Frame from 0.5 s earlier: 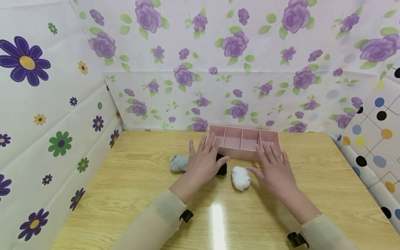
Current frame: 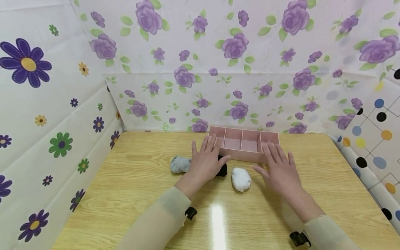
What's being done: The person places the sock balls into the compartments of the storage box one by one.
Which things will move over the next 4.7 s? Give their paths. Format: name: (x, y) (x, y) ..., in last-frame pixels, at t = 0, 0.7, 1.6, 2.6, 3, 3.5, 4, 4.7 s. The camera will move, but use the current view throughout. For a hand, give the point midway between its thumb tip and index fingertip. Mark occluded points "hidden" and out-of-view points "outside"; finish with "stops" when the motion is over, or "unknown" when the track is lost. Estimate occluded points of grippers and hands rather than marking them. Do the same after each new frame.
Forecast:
pink four-compartment storage box: (243, 144) (243, 144) hidden (233, 144) stops

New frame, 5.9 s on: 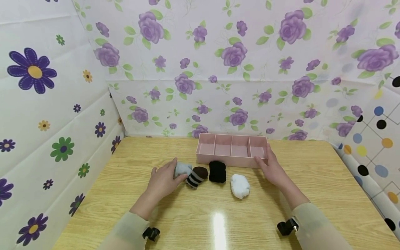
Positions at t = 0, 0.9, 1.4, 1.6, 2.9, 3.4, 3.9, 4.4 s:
light gray sock ball: (182, 170) (182, 169) (181, 168) (181, 167) (184, 158) (190, 151) (200, 143) (205, 141)
left hand: (180, 165) (178, 166) (179, 166) (180, 165) (181, 157) (188, 149) (198, 141) (203, 139)

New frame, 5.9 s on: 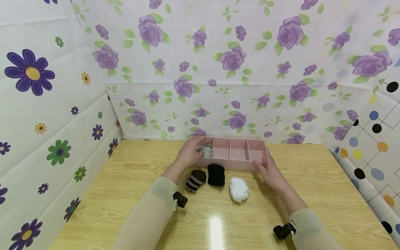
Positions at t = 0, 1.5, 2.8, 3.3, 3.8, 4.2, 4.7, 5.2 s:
dark striped sock ball: (196, 181) (196, 181) (196, 181) (195, 181) (194, 180) (194, 179) (195, 178) (197, 171)
left hand: (203, 144) (200, 166) (196, 181) (194, 178) (193, 177) (193, 177) (195, 177) (197, 170)

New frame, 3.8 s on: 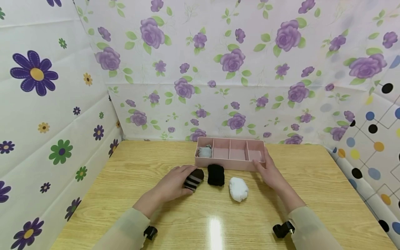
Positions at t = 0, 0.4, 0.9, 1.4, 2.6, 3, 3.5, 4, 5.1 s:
dark striped sock ball: (194, 180) (194, 179) (195, 178) (197, 171) (213, 152) (217, 147) (220, 145) (222, 146) (221, 153)
left hand: (193, 177) (193, 177) (195, 177) (197, 170) (212, 152) (216, 147) (219, 144) (221, 145) (223, 144)

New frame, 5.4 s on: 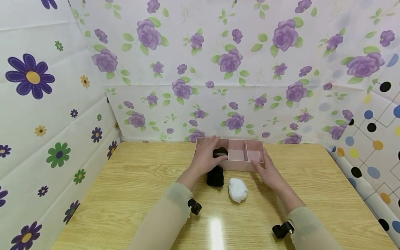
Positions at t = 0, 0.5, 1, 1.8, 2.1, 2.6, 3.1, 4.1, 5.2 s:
left hand: (220, 146) (221, 152) (218, 160) (218, 175) (217, 177) (217, 180) (216, 178) stops

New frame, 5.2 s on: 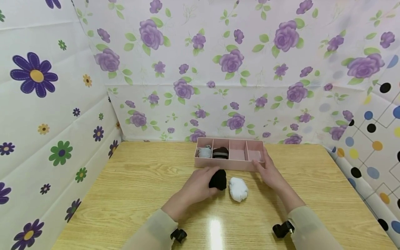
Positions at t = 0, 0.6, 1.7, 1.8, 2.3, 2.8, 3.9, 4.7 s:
black sock ball: (218, 180) (222, 170) (238, 148) (238, 148) (239, 148) (240, 149) (238, 155) (238, 155)
left hand: (216, 176) (220, 167) (235, 146) (236, 146) (236, 146) (238, 147) (235, 144) (211, 140)

